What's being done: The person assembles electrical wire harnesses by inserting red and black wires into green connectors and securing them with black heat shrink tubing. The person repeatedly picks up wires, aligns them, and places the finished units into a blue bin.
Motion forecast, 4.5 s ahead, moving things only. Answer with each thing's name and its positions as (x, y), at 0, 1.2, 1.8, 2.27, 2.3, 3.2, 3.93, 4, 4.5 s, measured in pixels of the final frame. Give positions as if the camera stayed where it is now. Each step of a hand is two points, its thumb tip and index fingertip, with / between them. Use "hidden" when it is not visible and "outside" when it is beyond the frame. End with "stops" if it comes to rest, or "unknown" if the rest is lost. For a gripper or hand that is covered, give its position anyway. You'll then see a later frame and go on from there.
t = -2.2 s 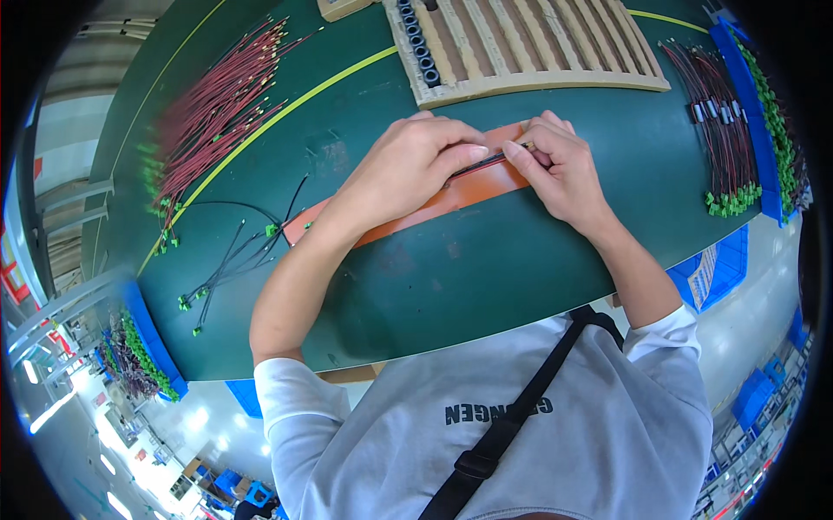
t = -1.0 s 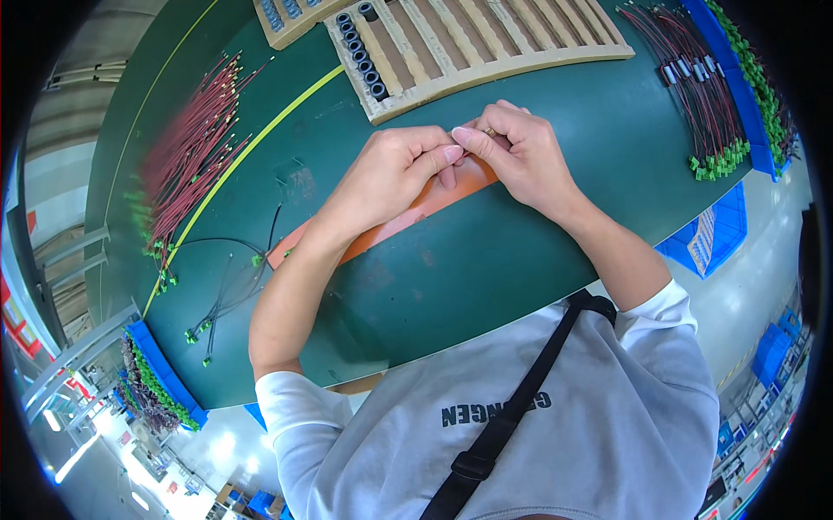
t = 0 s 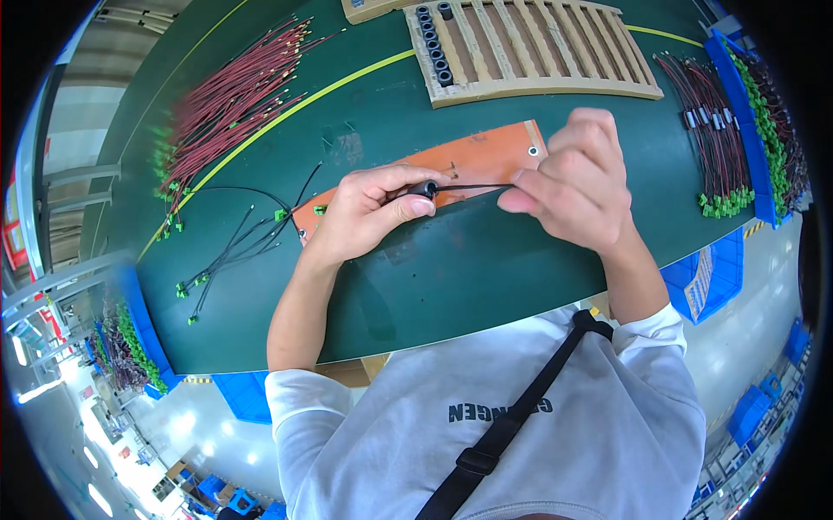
red and black wire harness with ferrite core: (424, 190) (427, 189) (425, 182) (433, 186) (432, 187) (575, 98) (734, 123) (739, 128) hidden
left hand: (427, 204)/(439, 178) (435, 203)/(446, 178) (432, 196)/(442, 177) (434, 203)/(440, 179) (435, 204)/(441, 177) (409, 204)/(406, 199) (447, 208)/(446, 199) (450, 210)/(449, 199) (457, 210)/(451, 198)
right hand: (497, 198)/(524, 175) (497, 120)/(479, 142) (508, 121)/(486, 149) (481, 145)/(466, 151) (474, 155)/(458, 161) (602, 103)/(539, 78) (729, 125)/(735, 114) (733, 128)/(738, 116) (480, 16)/(477, 5)

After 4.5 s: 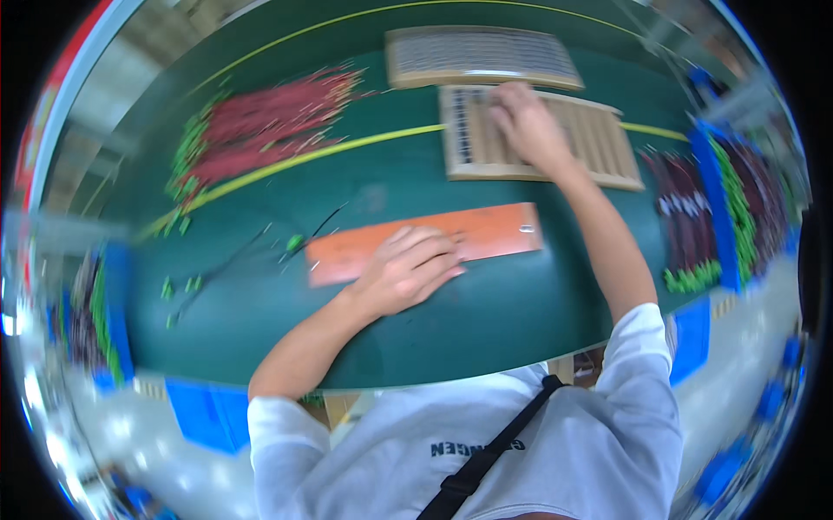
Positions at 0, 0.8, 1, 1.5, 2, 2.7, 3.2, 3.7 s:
red and black wire pair with green connectors: hidden hidden (263, 138) (216, 128) (137, 151) (409, 214) (416, 214) (422, 224)
dark cylindrical ferrite core: (493, 96) (507, 95) (503, 95) (503, 95) (533, 115) (526, 190) (524, 188) (509, 198)
left hand: (459, 270)/(457, 259) (258, 174)/(263, 164) (263, 146)/(271, 136) (200, 124)/(202, 112) (96, 149)/(99, 140) (430, 217)/(432, 206) (428, 217)/(431, 207) (435, 226)/(443, 215)
right hand: (506, 107)/(506, 96) (499, 98)/(505, 88) (499, 97)/(505, 88) (501, 96)/(508, 87) (538, 117)/(542, 101) (532, 194)/(526, 173) (536, 194)/(529, 175) (516, 204)/(512, 173)

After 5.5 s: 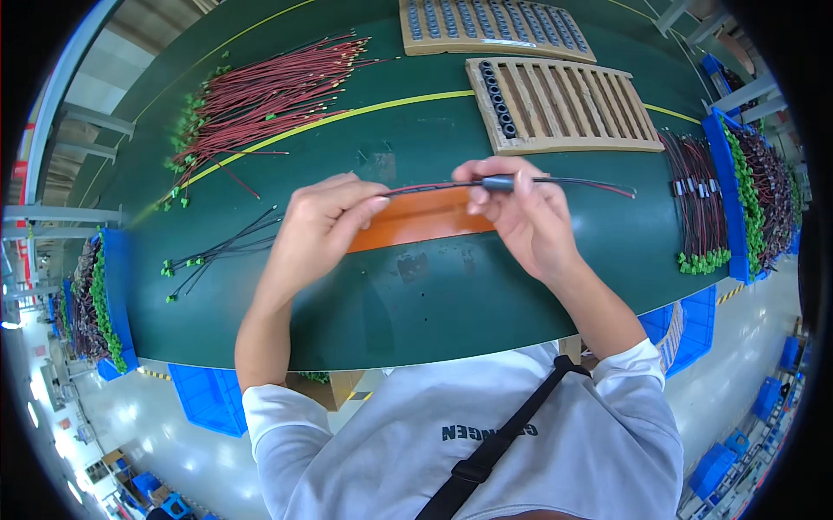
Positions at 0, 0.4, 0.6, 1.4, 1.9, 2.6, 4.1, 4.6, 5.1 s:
red and black wire pair with green connectors: (469, 183) (439, 193) (433, 197) (430, 201) (429, 200) (429, 204) (346, 202) (368, 152) (372, 156)
dark cylindrical ferrite core: (498, 183) (416, 200) (413, 204) (406, 207) (406, 205) (402, 207) (393, 223) (403, 207) (402, 206)
left hand: (387, 204)/(390, 195) (341, 232)/(337, 203) (335, 225)/(335, 209) (331, 221)/(334, 209) (339, 227)/(336, 208) (343, 242)/(336, 210) (252, 203)/(255, 176) (348, 220)/(344, 214) (355, 227)/(350, 223)
right hand: (509, 174)/(465, 170) (414, 195)/(392, 189) (411, 199)/(390, 193) (404, 201)/(384, 200) (403, 201)/(385, 201) (402, 207)/(382, 203) (383, 222)/(390, 224) (388, 187)/(395, 205) (390, 186)/(394, 204)

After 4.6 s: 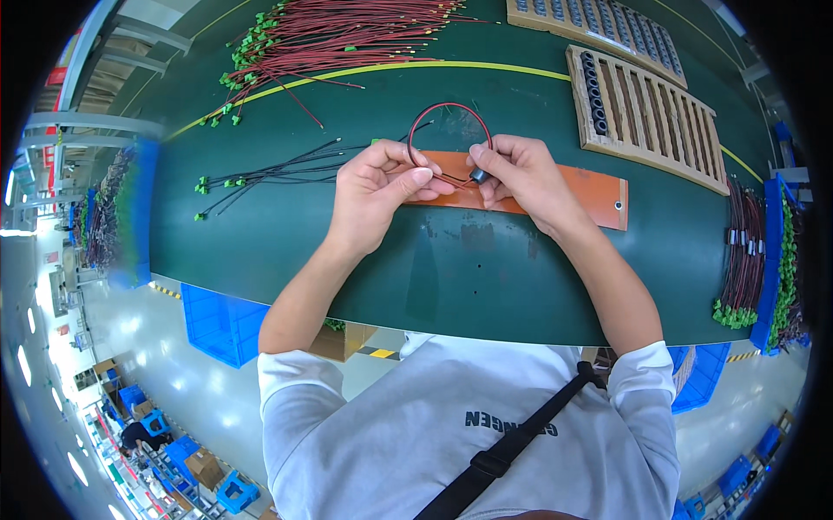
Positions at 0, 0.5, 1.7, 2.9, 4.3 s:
red and black wire pair with green connectors: (458, 107) (462, 112) (474, 192) (510, 197) (508, 193)
dark cylindrical ferrite core: (480, 173) (479, 172) (483, 170) (508, 170) (502, 176)
left hand: (422, 170)/(420, 163) (429, 180)/(424, 174) (479, 180)/(489, 157) (538, 180)/(530, 187) (536, 183)/(537, 187)
right hand: (471, 148)/(470, 168) (472, 147)/(471, 166) (503, 173)/(506, 167) (573, 189)/(576, 188) (561, 183)/(562, 187)

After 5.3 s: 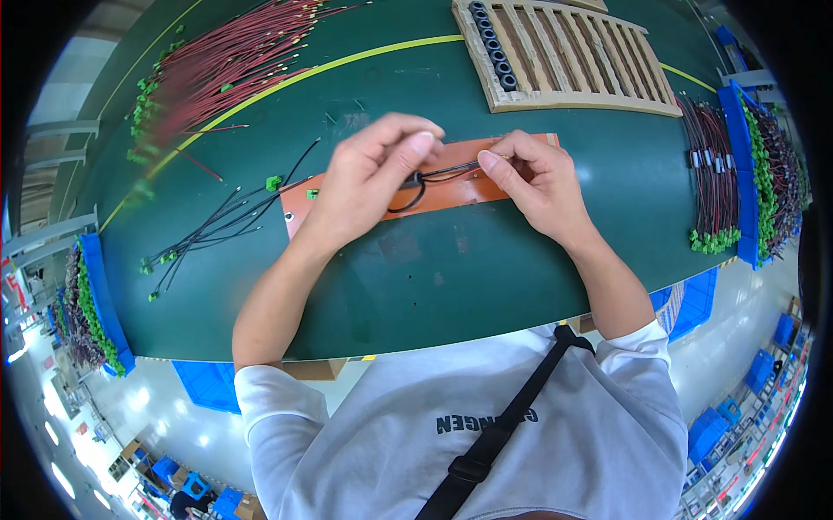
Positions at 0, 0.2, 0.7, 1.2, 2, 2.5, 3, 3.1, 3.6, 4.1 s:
red and black wire pair with green connectors: (411, 186) (411, 183) (413, 184) (413, 185) (415, 191) (413, 196) (408, 182) (408, 183) (414, 185) (437, 175)
dark cylindrical ferrite core: (410, 179) (411, 177) (413, 179) (412, 179) (414, 190) (412, 196) (407, 183) (408, 185) (413, 186) (437, 178)
left hand: (423, 141)/(432, 141) (356, 161)/(356, 153) (325, 214)/(309, 190) (404, 209)/(404, 196) (394, 197)/(394, 194) (393, 198)/(396, 192) (379, 179)/(382, 169) (380, 183)/(384, 173) (409, 201)/(395, 193) (431, 186)/(417, 181)

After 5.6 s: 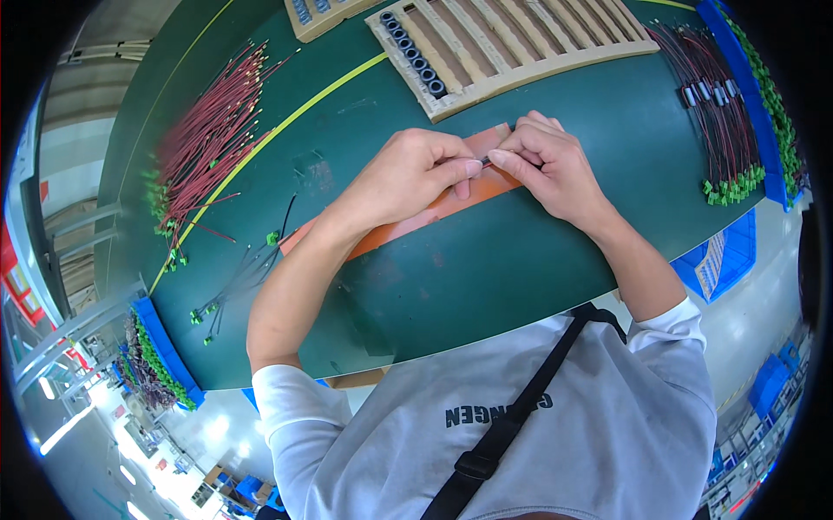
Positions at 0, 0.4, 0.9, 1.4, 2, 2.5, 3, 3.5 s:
red and black wire pair with green connectors: (423, 183) (427, 175) (428, 176) (421, 177) (413, 194) (405, 197) (413, 205) (400, 196)
left hand: (475, 168)/(471, 180) (471, 163)/(475, 175) (477, 169)/(474, 180) (474, 165)/(470, 178) (410, 205)/(410, 180) (412, 211)/(412, 185) (418, 220)/(419, 195) (412, 212)/(408, 180)
right hand: (492, 162)/(510, 161) (477, 166)/(497, 159) (480, 153)/(495, 157) (479, 150)/(498, 157) (484, 140)/(510, 149) (483, 155)/(507, 157) (488, 147)/(509, 153) (469, 129)/(468, 132)

